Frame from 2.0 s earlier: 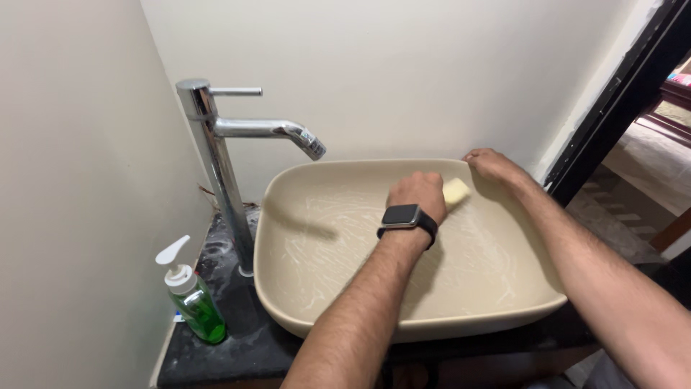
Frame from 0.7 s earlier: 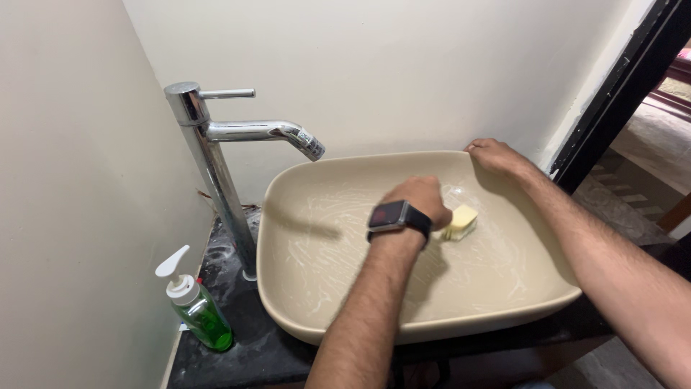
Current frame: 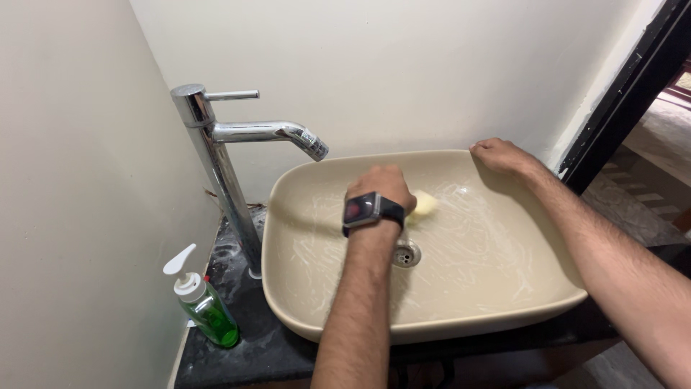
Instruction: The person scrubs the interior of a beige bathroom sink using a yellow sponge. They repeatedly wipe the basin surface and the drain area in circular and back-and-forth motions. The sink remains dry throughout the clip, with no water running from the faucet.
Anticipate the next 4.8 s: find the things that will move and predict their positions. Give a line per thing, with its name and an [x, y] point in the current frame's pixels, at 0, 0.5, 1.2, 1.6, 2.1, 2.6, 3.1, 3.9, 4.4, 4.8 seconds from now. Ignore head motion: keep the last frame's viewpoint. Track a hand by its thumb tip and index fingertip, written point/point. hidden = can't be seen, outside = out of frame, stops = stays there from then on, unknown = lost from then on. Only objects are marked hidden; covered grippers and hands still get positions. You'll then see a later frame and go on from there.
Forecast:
yellow scrub brush: [422, 204] [448, 190] [441, 208] [343, 216] [494, 244] [461, 196] [448, 194] [450, 192] [474, 202] [463, 189]
left hand: [403, 198]/[397, 193] [425, 198]/[421, 191] [423, 204]/[410, 201] [387, 184]/[379, 193] [450, 233]/[440, 239] [440, 205]/[431, 198] [437, 209]/[427, 195] [432, 209]/[430, 198] [442, 217]/[437, 208] [431, 203]/[434, 199]

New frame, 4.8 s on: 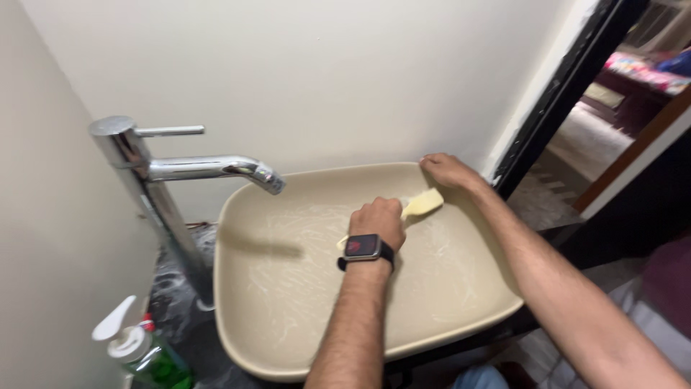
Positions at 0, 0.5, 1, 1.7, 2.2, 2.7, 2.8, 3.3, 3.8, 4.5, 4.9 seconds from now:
yellow scrub brush: [421, 204] [410, 204] [360, 192] [370, 198] [405, 223] [360, 309] [207, 259] [243, 294] outside [257, 313] outside
left hand: [392, 220]/[394, 214] [392, 222]/[392, 217] [375, 208]/[367, 223] [371, 229]/[365, 232] [382, 235]/[382, 228] [333, 279]/[322, 271] [289, 274]/[274, 266] [286, 264]/[277, 256] [298, 328]/[268, 316] [300, 283]/[288, 273] [312, 342]/[279, 328]
right hand: [424, 161]/[423, 165] [425, 159]/[424, 166] [419, 161]/[419, 166] [414, 159]/[416, 164] [410, 160]/[412, 166] [414, 158]/[415, 164] [414, 158]/[416, 164] [419, 160]/[420, 165] [413, 158]/[412, 166] [426, 151]/[420, 160] [415, 156]/[414, 163]

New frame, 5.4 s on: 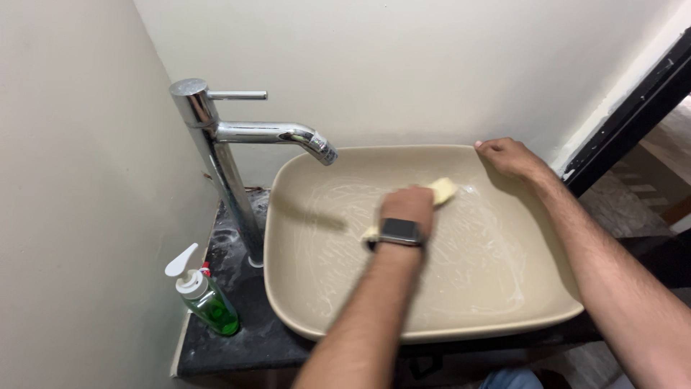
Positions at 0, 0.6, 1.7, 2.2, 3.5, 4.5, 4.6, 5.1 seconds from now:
yellow scrub brush: [441, 191] [268, 246] [383, 184] [498, 208] [336, 181] [336, 199] [358, 201] [457, 213]
left hand: [422, 200]/[422, 203] [324, 221]/[317, 213] [411, 216]/[412, 209] [481, 230]/[488, 230] [347, 213]/[349, 211] [346, 238]/[343, 226] [360, 252]/[355, 239] [435, 229]/[436, 231]
right hand: [479, 144]/[479, 152] [476, 141]/[477, 151] [476, 145]/[481, 153] [496, 140]/[484, 149] [479, 146]/[481, 157] stops

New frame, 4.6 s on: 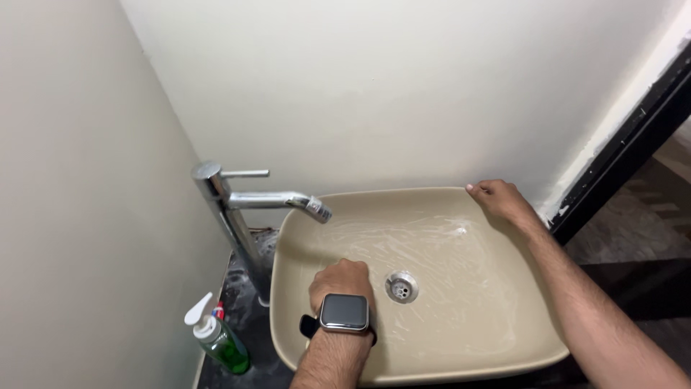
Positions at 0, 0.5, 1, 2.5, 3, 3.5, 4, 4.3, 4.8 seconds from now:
yellow scrub brush: [355, 250] [449, 257] [488, 338] [286, 320] [487, 346] [459, 354] [441, 350] [521, 325] [461, 230]
left hand: [356, 300]/[352, 286] [429, 272]/[431, 272] [450, 327]/[441, 325] [343, 335]/[336, 329] [451, 332]/[447, 342] [417, 341]/[413, 357] [395, 346]/[386, 346] [478, 319]/[470, 304] [438, 244]/[436, 235]

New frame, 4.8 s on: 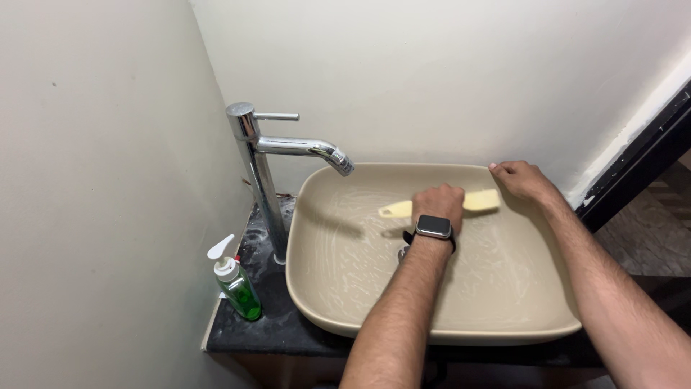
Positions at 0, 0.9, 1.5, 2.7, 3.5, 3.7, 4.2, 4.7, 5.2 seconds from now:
yellow scrub brush: [477, 201] [342, 279] [532, 299] [310, 192] [311, 291] [313, 281] [501, 230] [397, 202] [335, 217]
left hand: [453, 213]/[451, 206] [335, 267]/[323, 270] [496, 300]/[490, 302] [335, 208]/[332, 204] [345, 298]/[328, 296] [383, 305]/[362, 304] [466, 227]/[468, 229] [371, 212]/[372, 204] [358, 215]/[357, 208]
right hand: [494, 165]/[497, 172] [492, 168]/[497, 173] [494, 166]/[496, 171] [492, 166]/[495, 171] [494, 167]/[496, 171] [496, 166]/[498, 172] [510, 161]/[502, 176] [501, 163]/[502, 169] [495, 167]/[499, 171]

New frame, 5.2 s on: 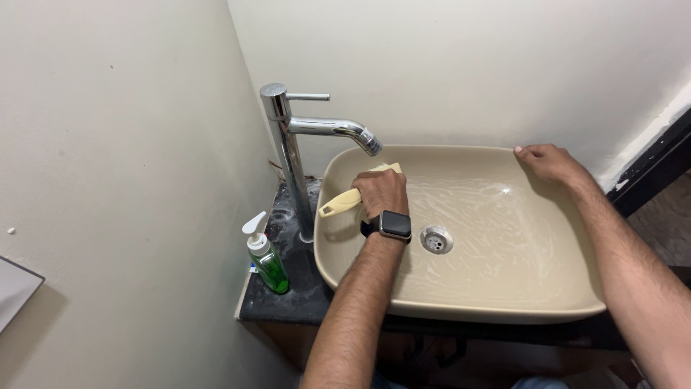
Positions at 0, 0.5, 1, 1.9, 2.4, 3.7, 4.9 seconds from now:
yellow scrub brush: [354, 196] [447, 173] [496, 199] [503, 195] [511, 189] [462, 188] [444, 180]
left hand: [378, 195]/[377, 188] [424, 195]/[428, 193] [459, 207]/[465, 208] [480, 223]/[483, 216] [478, 214]/[481, 207] [470, 216]/[470, 212] [458, 212]/[458, 206]

